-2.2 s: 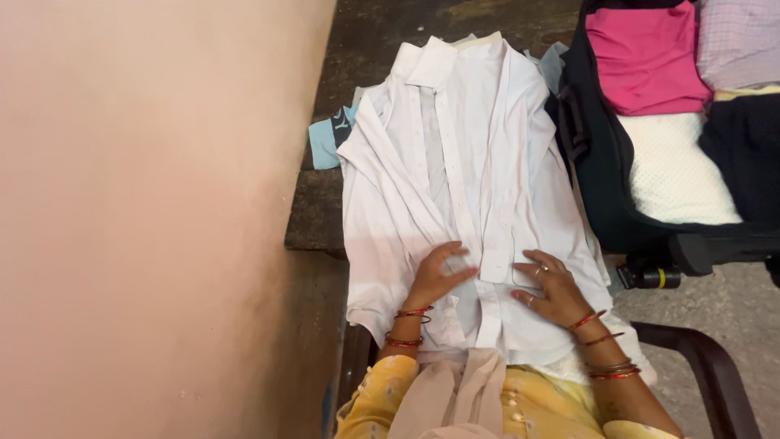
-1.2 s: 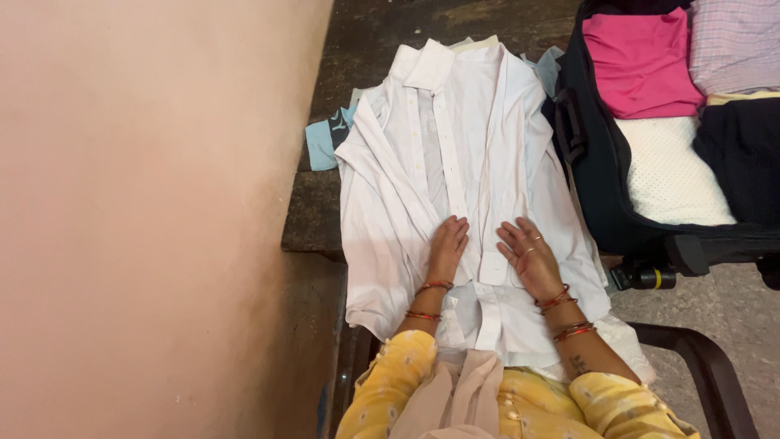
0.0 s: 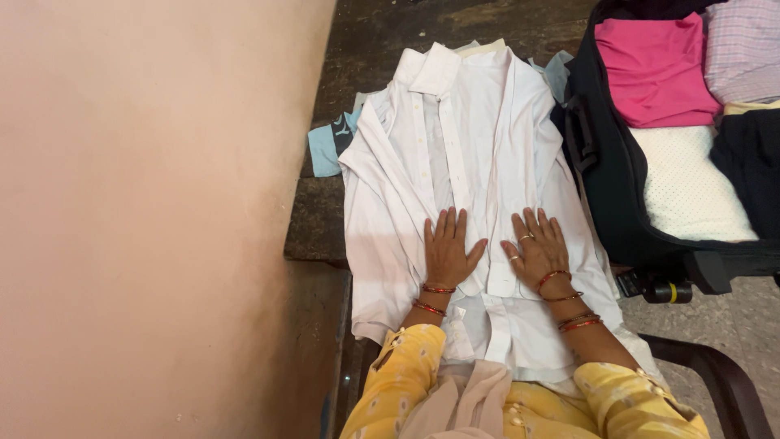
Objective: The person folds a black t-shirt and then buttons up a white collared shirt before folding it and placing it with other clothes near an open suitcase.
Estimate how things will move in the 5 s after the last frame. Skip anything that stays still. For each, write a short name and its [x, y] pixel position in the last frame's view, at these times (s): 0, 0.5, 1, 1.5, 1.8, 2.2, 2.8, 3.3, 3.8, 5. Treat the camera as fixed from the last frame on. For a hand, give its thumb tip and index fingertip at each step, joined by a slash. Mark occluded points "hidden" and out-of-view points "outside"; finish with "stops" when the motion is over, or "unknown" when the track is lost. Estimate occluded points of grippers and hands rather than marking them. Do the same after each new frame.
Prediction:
black t-shirt with logos: [753, 168] [753, 168] [753, 168] [753, 168] [753, 168] [753, 168] [753, 168] [753, 168] [753, 168] [493, 237]
left hand: [484, 240]/[460, 211] [481, 239]/[460, 209] [480, 245]/[461, 217] [476, 252]/[452, 223] [481, 271]/[454, 235] [479, 272]/[454, 238] [491, 279]/[487, 246] [553, 239]/[553, 214] [647, 214]/[651, 185] [453, 243]/[458, 235]
right hand: [505, 243]/[517, 215] [472, 233]/[479, 227] [489, 246]/[494, 216] [487, 285]/[490, 249] [489, 289]/[493, 253] [489, 291]/[495, 257] [495, 290]/[497, 260] [548, 277]/[554, 250] [689, 203]/[760, 162] [530, 247]/[534, 237]

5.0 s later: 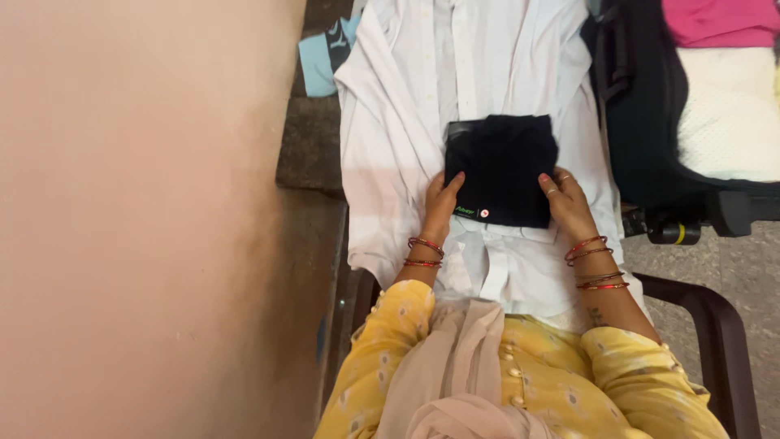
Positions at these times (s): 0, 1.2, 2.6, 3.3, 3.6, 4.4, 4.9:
black t-shirt with logos: [501, 171] [496, 171] [501, 164] [495, 177] [494, 178] [495, 177] [482, 122]
left hand: [462, 168]/[467, 162] [492, 198]/[496, 191] [481, 228]/[461, 212] [484, 232]/[460, 230] [483, 232]/[462, 225] [482, 172]/[475, 161] [458, 11]/outside
right hand: [541, 172]/[546, 164] [530, 191]/[536, 141] [514, 234]/[507, 210] [508, 252]/[510, 225] [508, 253]/[509, 226] [509, 250]/[508, 225] [515, 247]/[508, 226]

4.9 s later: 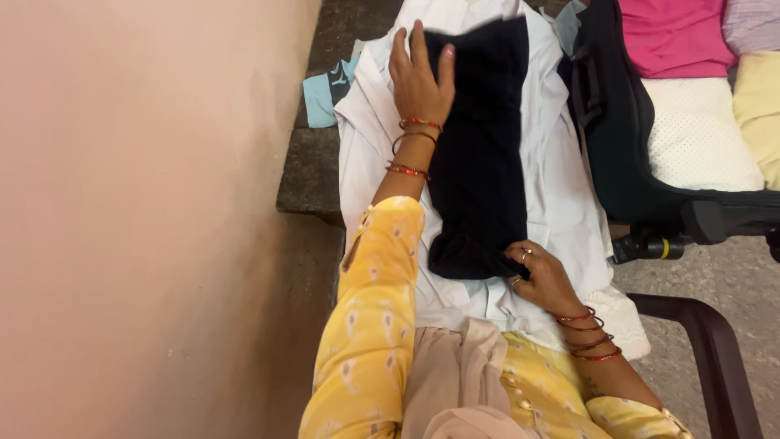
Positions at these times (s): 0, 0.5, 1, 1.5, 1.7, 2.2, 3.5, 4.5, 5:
black t-shirt with logos: [478, 152] [480, 163] [481, 163] [488, 137] [485, 142] [483, 151] [490, 163] [488, 148] [487, 144]
left hand: [453, 51]/[424, 25] [482, 166]/[469, 143] [485, 149]/[474, 107] [490, 105]/[449, 67] [489, 133]/[450, 104] [503, 248]/[467, 199] [468, 179]/[449, 154] [485, 47]/[452, 56] [464, 48]/[461, 49]
right hand: [513, 276]/[505, 255] [512, 274]/[507, 251] [513, 268]/[507, 242] [511, 265]/[505, 238] [509, 270]/[505, 245] [519, 282]/[508, 256] [506, 210]/[521, 172] [502, 192]/[510, 168] [502, 189]/[510, 167]

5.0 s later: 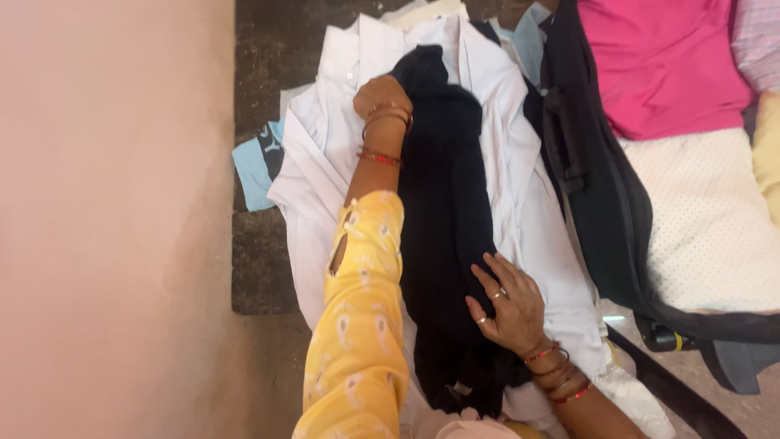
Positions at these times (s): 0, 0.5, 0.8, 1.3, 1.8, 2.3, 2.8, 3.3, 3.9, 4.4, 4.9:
black t-shirt with logos: [446, 229] [447, 236] [443, 240] [444, 250] [440, 276] [442, 282] [439, 280] [449, 262] [441, 198] [441, 178] [431, 184]
left hand: [400, 101]/[396, 102] [409, 100]/[358, 82] [449, 166]/[412, 138] [443, 269]/[408, 242] [429, 343]/[424, 322] [435, 351]/[431, 316] [431, 347]/[434, 316] [434, 320]/[403, 285] [451, 247]/[409, 206] [446, 242]/[402, 200] [443, 235]/[396, 192]
right hand: [471, 297]/[476, 269] [469, 303]/[477, 272] [467, 305]/[476, 273] [466, 314]/[482, 274] [481, 349]/[502, 307] [483, 362]/[521, 322] [474, 381]/[497, 331] [495, 326]/[517, 279] [428, 93]/[451, 34] [417, 38]/[436, 33] [394, 110]/[402, 74]

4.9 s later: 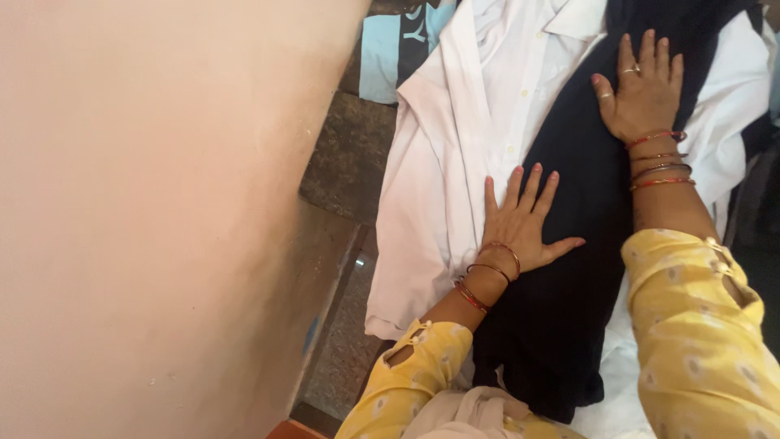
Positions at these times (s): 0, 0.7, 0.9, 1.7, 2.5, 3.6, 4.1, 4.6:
black t-shirt with logos: [591, 183] [588, 231] [590, 254] [567, 319] [572, 302] [564, 271] [548, 276] [596, 278]
left hand: [582, 245]/[552, 174] [571, 310]/[545, 213] [561, 361]/[531, 259] outside/[477, 352] [542, 412]/[519, 386] [436, 251]/[398, 239] [467, 327]/[468, 302] [519, 365]/[495, 309]
right hand: [593, 78]/[627, 38] [567, 261]/[597, 222] [569, 307]/[596, 271] outside/[562, 405] [559, 425]/[589, 405] [562, 406]/[595, 390] [639, 406]/[643, 398] [658, 425]/[693, 414]

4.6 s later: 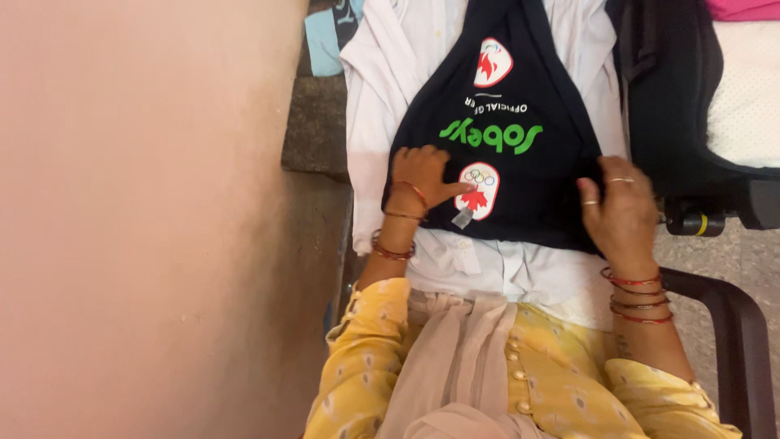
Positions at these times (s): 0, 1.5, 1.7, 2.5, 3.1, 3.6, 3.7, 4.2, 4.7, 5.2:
black t-shirt with logos: [497, 91] [507, 73] [502, 60] [485, 52] [484, 65] [490, 54] [487, 52] [491, 49] [503, 62] [502, 104]
left hand: [471, 194]/[444, 166] [510, 24]/outside outside [472, 92]/[414, 62] [471, 97]/[414, 69] [470, 86]/[414, 56] [470, 86]/[413, 58] [471, 85]/[412, 57] [467, 97]/[426, 73] [402, 197]/[397, 149]
right hand: [580, 187]/[601, 168] [536, 92]/[570, 57] [540, 93]/[573, 57] [534, 89]/[559, 59] outside outside outside [511, 13]/outside [533, 124]/[560, 81] [566, 224]/[594, 157]

